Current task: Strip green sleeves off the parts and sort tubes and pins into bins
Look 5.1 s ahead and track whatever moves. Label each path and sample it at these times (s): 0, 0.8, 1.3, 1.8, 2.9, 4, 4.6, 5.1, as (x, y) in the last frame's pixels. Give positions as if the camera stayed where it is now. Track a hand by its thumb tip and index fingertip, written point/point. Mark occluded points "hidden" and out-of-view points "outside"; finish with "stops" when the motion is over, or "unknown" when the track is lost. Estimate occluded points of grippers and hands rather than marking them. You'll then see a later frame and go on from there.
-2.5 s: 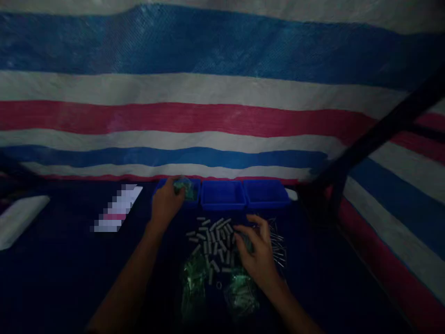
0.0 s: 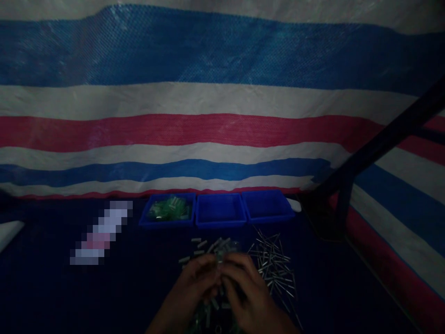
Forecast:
green plastic bag of parts: (224, 251) (232, 257) (223, 257) (226, 271) (174, 206) hidden hidden hidden
green plastic bag of parts: (189, 311) (189, 311) (189, 311) (189, 311) (189, 311) (189, 290) (221, 275) (218, 270)
left hand: (224, 264)/(224, 272) (222, 274)/(228, 270) (216, 266)/(218, 264) (210, 272)/(225, 267) (187, 209)/(187, 204) (178, 301)/(178, 284) (215, 281)/(225, 293) (211, 266)/(221, 267)
right hand: (229, 282)/(214, 267) (240, 256)/(238, 258) (232, 272)/(224, 270) (231, 261)/(226, 262) (231, 269)/(223, 266) (231, 265)/(225, 264) (232, 268)/(227, 259) (233, 277)/(223, 279)

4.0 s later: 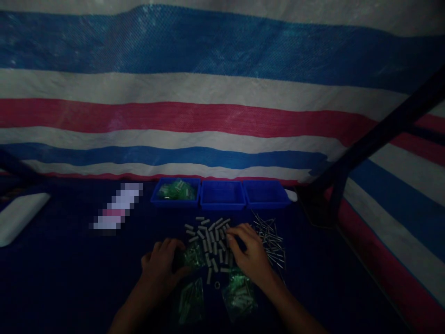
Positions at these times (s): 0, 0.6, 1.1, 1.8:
green plastic bag of parts: (193, 255) (222, 237) (219, 234) (223, 230)
left hand: (183, 263)/(183, 251) (216, 244)/(224, 253) (213, 234)/(221, 236) (211, 243)/(221, 238)

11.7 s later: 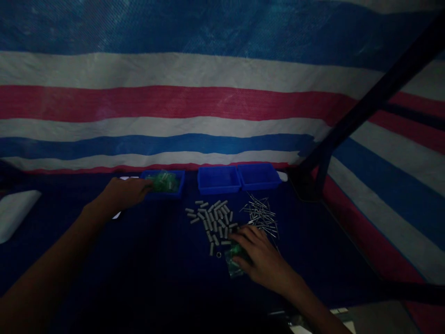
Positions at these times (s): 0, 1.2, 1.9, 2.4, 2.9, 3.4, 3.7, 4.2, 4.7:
green plastic bag of parts: (238, 261) (238, 261) (217, 211) (220, 212) (217, 214) (216, 219) (218, 223) (222, 214) (218, 217)
right hand: (235, 259)/(227, 239) (252, 213)/(251, 210) (223, 224)/(214, 222) (228, 217)/(221, 213) (224, 231)/(217, 217) (226, 225)/(214, 216) (229, 231)/(214, 216) (227, 221)/(217, 214) (225, 228)/(218, 220)

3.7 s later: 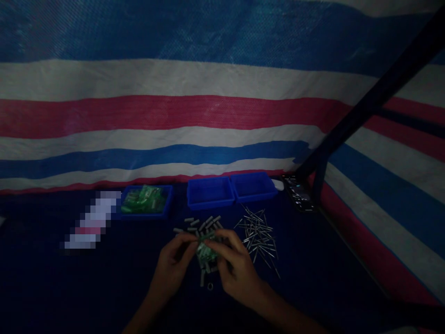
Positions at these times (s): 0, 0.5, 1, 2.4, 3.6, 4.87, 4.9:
green plastic bag of parts: (207, 252) (211, 240) (206, 245) (142, 200) hidden hidden hidden
green plastic bag of parts: (234, 291) (234, 291) (234, 291) (234, 291) (197, 207) (134, 193) (132, 193)
left hand: (197, 243)/(199, 244) (200, 252)/(207, 249) (197, 248)/(201, 245) (156, 202)/(154, 195) (197, 210)/(200, 211) (123, 188)/(124, 186) (122, 188)/(123, 186)
right hand: (221, 257)/(203, 242) (218, 246)/(207, 237) (216, 256)/(208, 246) (216, 251)/(207, 247) (207, 229)/(204, 220) (197, 193)/(195, 183) (197, 193)/(195, 183)

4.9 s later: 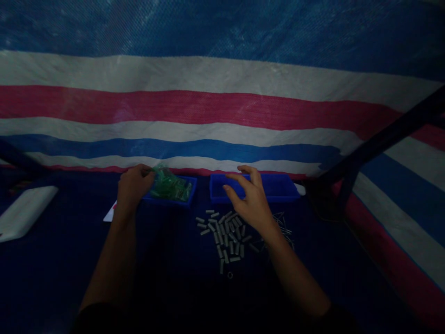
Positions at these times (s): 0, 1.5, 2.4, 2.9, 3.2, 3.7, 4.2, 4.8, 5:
green plastic bag of parts: (163, 179) (171, 188) stops
small metal ring: (230, 276) hidden (219, 192) hidden hidden hidden hidden hidden hidden
short grey tube: hidden hidden hidden hidden (219, 200) (223, 187) hidden hidden hidden
left hand: (154, 174)/(154, 172) (232, 274)/(238, 274) (218, 185)/(220, 200) (207, 212)/(211, 210) (214, 200)/(215, 205) (221, 191)/(221, 179) (227, 212)/(225, 209) (216, 212)/(218, 211) (218, 216)/(217, 213)
right hand: (227, 186)/(225, 176) (244, 203)/(239, 183) (224, 196)/(217, 194) (236, 183)/(234, 184) (222, 193)/(217, 189) (228, 187)/(222, 187) (239, 187)/(236, 190) (242, 178)/(241, 174) (245, 175)/(242, 173)

